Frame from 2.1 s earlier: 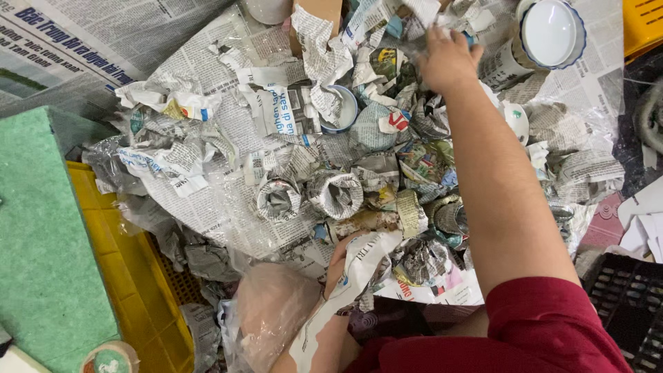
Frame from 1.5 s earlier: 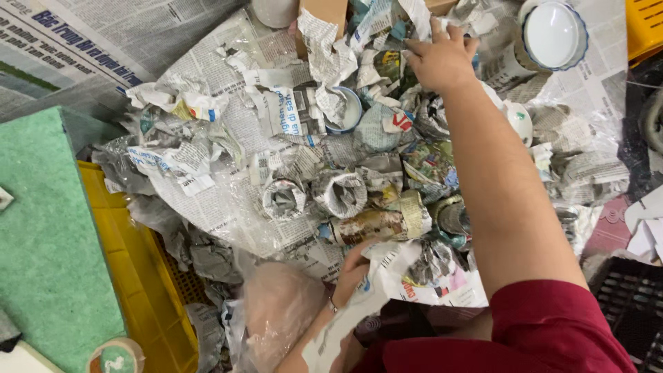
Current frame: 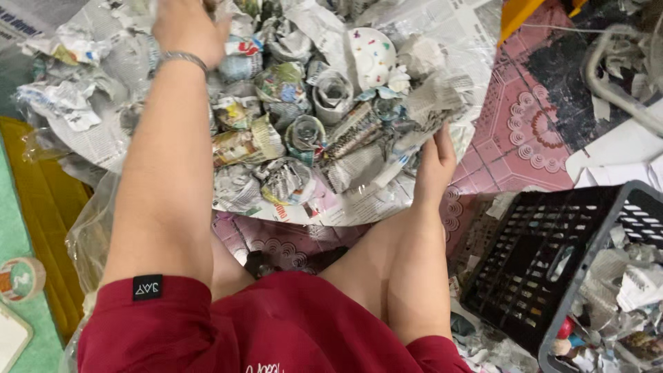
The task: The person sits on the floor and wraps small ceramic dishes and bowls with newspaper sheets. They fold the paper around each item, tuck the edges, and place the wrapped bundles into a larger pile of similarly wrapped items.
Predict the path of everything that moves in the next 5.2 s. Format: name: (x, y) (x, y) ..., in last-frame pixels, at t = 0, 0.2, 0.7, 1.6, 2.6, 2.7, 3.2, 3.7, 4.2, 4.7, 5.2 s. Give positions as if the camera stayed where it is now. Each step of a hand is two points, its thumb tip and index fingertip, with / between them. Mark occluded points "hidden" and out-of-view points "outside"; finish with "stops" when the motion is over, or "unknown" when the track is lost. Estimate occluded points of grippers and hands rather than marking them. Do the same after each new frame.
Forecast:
newspaper sheet with blue headline: hidden hidden hidden hidden outside outside outside outside (356, 73) (370, 112) (406, 118)
left hand: (244, 33)/(217, 4) (297, 76)/(286, 40) (334, 114)/(337, 66) (336, 115)/(338, 69) (215, 49)/(191, 24) (210, 50)/(180, 37) (203, 54)/(177, 43) (208, 55)/(173, 33) (355, 156)/(352, 111) (362, 202)/(372, 170) (343, 39)/(333, 42)
right hand: (430, 139)/(444, 120) (430, 138)/(440, 118) (437, 128)/(438, 113) (447, 129)/(433, 128) (415, 129)/(409, 112) (414, 130)/(407, 113) (412, 130)/(405, 115) (410, 128)/(402, 116) (400, 144)/(381, 136) (384, 152)/(387, 127) (418, 134)/(416, 123)

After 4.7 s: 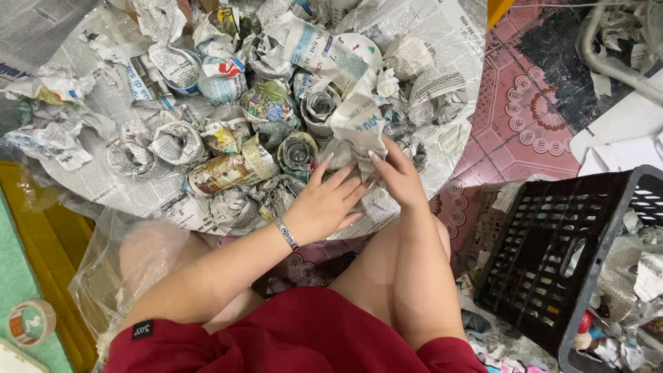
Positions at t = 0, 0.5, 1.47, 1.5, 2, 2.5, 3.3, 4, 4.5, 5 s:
small white ceramic bowl: outside outside outside outside outside (321, 85) (312, 244) (305, 230) (284, 221) (303, 234)
newspaper sheet with blue headline: (357, 126) (395, 129) (395, 116) (392, 122) (392, 123) (388, 141) (299, 209) (305, 192) (285, 190) (308, 210)
left hand: (358, 218)/(364, 184) (321, 60)/(312, 64) outside outside outside (245, 24)/(252, 49) (283, 247)/(278, 258) (274, 235)/(269, 248) (262, 230)/(260, 243) (282, 243)/(273, 253)
right hand: (377, 164)/(378, 138) (408, 143)/(406, 132) (399, 148)/(400, 130) (399, 148)/(400, 130) (410, 142)/(400, 130) (411, 141)/(403, 133) (340, 220)/(333, 206) (334, 216)/(327, 206) (343, 216)/(316, 226) (313, 240)/(320, 222)

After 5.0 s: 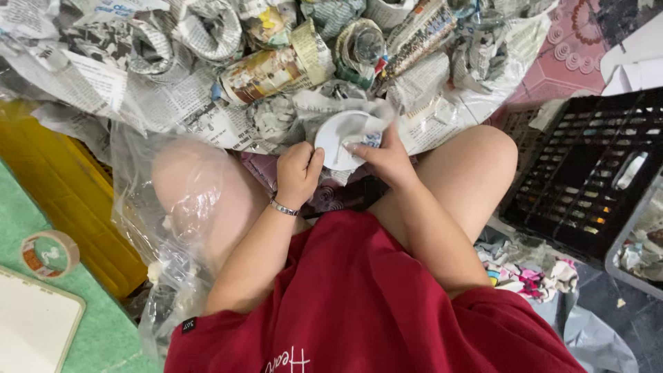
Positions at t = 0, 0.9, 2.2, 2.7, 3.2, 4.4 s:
small white ceramic bowl: (344, 140) (376, 118) (348, 140) (352, 146) (354, 157) (342, 158)
newspaper sheet with blue headline: (350, 112) (356, 92) (347, 147) (350, 144) (354, 155) (342, 156)
left hand: (322, 149)/(309, 161) (332, 159)/(326, 164) (330, 169)/(339, 139) (328, 154)/(328, 132) (349, 190)/(343, 134) (336, 167)/(326, 159)
right hand: (353, 148)/(360, 128) (376, 125)/(378, 118) (348, 154)/(350, 131) (354, 157)/(352, 138) (355, 161)/(347, 143) (371, 139)/(342, 133)

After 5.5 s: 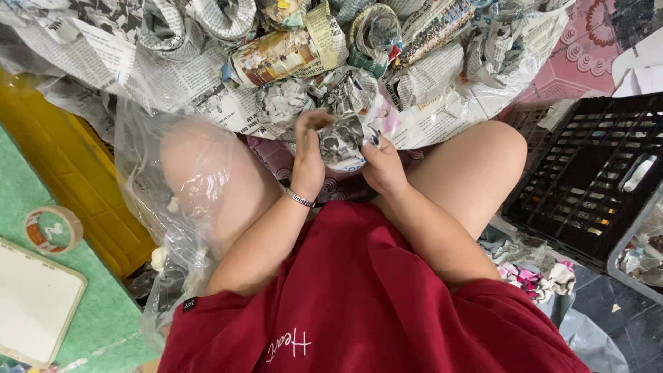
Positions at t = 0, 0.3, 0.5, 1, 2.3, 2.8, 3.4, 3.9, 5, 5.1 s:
small white ceramic bowl: (343, 145) (342, 144) (342, 144) (344, 144) (366, 143) (356, 157) (353, 161) (356, 164) (350, 164) (350, 164)
newspaper sheet with blue headline: (343, 143) (342, 142) (342, 142) (344, 143) (366, 140) (356, 156) (353, 161) (356, 164) (350, 164) (350, 164)
left hand: (313, 130)/(320, 116) (315, 132)/(312, 130) (314, 132)/(315, 136) (317, 128)/(323, 131) (366, 172)/(352, 115) (365, 172)/(353, 133) (364, 172)/(348, 142) (349, 148)/(344, 143) (336, 140)/(334, 151) (335, 140)/(335, 148)
right hand: (366, 144)/(355, 133) (362, 148)/(350, 135) (362, 150)/(348, 133) (365, 144)/(358, 126) (375, 138)/(370, 123) (361, 153)/(356, 150) (363, 144)/(359, 154) (364, 150)/(360, 155) (355, 144)/(355, 152) (357, 141)/(355, 147)

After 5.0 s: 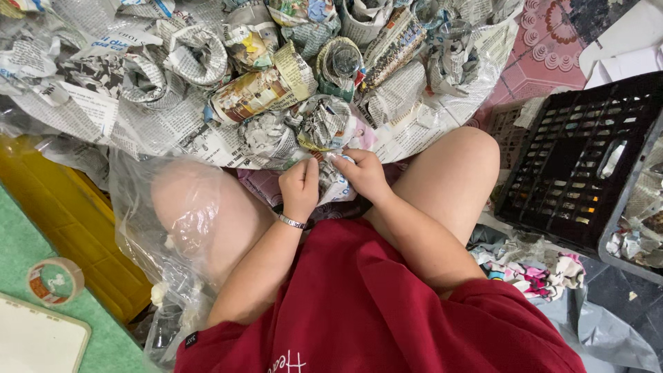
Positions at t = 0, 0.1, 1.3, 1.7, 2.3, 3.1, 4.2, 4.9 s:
small white ceramic bowl: (333, 180) (333, 180) (348, 164) (346, 165) (340, 170) (332, 176) (308, 153) (334, 162)
newspaper sheet with blue headline: (333, 180) (333, 180) (348, 164) (346, 165) (340, 170) (332, 176) (308, 151) (334, 162)
left hand: (314, 159)/(314, 170) (314, 160)/(315, 167) (343, 178)/(340, 154) (344, 183)/(347, 169) (321, 163)/(319, 144) (321, 162)/(315, 161) (277, 152)/(282, 157) (327, 172)/(316, 179)
right hand: (335, 159)/(336, 167) (337, 157)/(336, 163) (371, 131)/(355, 135) (367, 135)/(355, 140) (352, 144)/(352, 152) (346, 148)/(340, 160) (340, 156)/(334, 136) (356, 133)/(334, 128)

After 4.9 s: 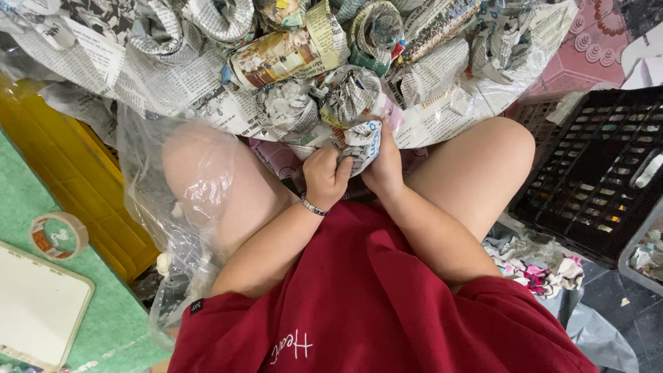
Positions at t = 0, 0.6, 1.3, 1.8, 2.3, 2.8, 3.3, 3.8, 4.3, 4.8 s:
small white ceramic bowl: (358, 146) (348, 144) (352, 143) (377, 135) (372, 133) (371, 136) (370, 137) (370, 137) (369, 133) (375, 134)
newspaper sheet with blue headline: (358, 146) (348, 143) (352, 143) (377, 135) (372, 133) (371, 136) (370, 137) (370, 137) (369, 133) (375, 134)
left hand: (350, 155)/(338, 161) (326, 142)/(323, 142) (329, 137)/(329, 139) (351, 151)/(344, 138) (364, 164)/(345, 133) (351, 163)/(346, 133) (353, 171)/(348, 163) (341, 155)/(347, 145) (346, 153)/(347, 140) (348, 151)/(348, 136)
right hand: (386, 119)/(362, 110) (370, 141)/(355, 125) (368, 142)/(361, 129) (397, 130)/(387, 111) (398, 126)/(388, 109) (399, 126)/(384, 109) (399, 127)/(382, 110) (398, 128)/(383, 109) (398, 126)/(383, 106) (403, 126)/(389, 105)

